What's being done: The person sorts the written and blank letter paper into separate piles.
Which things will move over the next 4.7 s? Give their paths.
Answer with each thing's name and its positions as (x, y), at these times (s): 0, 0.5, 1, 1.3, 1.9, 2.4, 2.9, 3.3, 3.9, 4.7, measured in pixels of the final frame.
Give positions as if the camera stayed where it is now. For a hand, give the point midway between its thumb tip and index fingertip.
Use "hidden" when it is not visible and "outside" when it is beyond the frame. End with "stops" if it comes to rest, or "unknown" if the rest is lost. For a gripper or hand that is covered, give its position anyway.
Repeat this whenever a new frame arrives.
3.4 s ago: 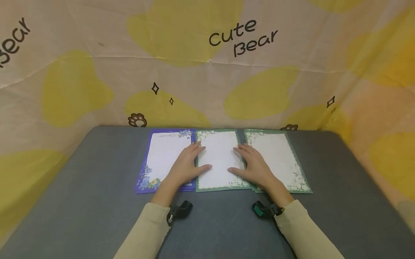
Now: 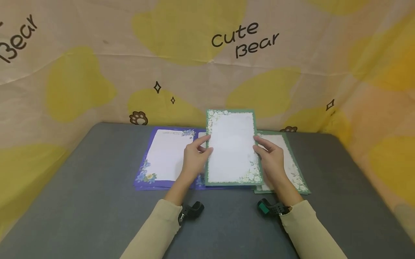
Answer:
green-bordered letter sheet: (232, 147) (255, 145) (268, 150) (272, 155) (269, 159) (268, 161) (267, 160) (271, 161) stops
left hand: (209, 142) (231, 141) (247, 146) (249, 153) (249, 159) (249, 159) (246, 156) (214, 151) (204, 154) (206, 156)
right hand: (253, 141) (275, 134) (286, 140) (290, 144) (284, 150) (284, 149) (282, 151) (282, 151) (276, 148) (231, 164)

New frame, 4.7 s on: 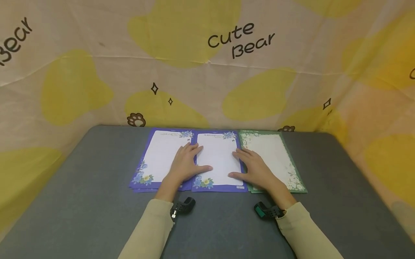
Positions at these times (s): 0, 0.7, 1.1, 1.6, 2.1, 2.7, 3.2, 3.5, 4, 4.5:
purple floral letter sheet: (218, 160) (218, 160) (219, 160) (221, 160) (223, 158) (223, 153) (224, 152) (224, 152) (223, 153) (214, 153)
left hand: (204, 157) (205, 158) (206, 158) (206, 158) (203, 151) (201, 146) (201, 147) (201, 147) (199, 147) (189, 142)
right hand: (229, 164) (233, 156) (237, 153) (238, 151) (240, 148) (243, 146) (243, 147) (243, 148) (243, 147) (234, 148)

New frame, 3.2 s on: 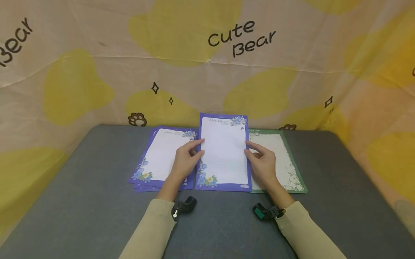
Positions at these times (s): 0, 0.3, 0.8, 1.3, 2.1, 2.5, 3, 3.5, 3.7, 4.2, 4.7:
purple floral letter sheet: (224, 151) (224, 151) (223, 152) (214, 152) (184, 150) (173, 152) (171, 157) (171, 159) (171, 158) (178, 157) (183, 158)
stack of purple floral letter paper: (167, 158) (167, 158) (167, 158) (167, 158) (167, 158) (167, 158) (167, 158) (167, 159) (169, 159) (174, 158) (180, 160)
left hand: (201, 146) (201, 146) (199, 146) (189, 141) (160, 139) (149, 141) (145, 149) (142, 147) (146, 146) (153, 146) (160, 143)
right hand: (243, 147) (243, 147) (243, 146) (235, 147) (203, 145) (192, 147) (189, 152) (189, 149) (186, 149) (188, 147) (196, 140)

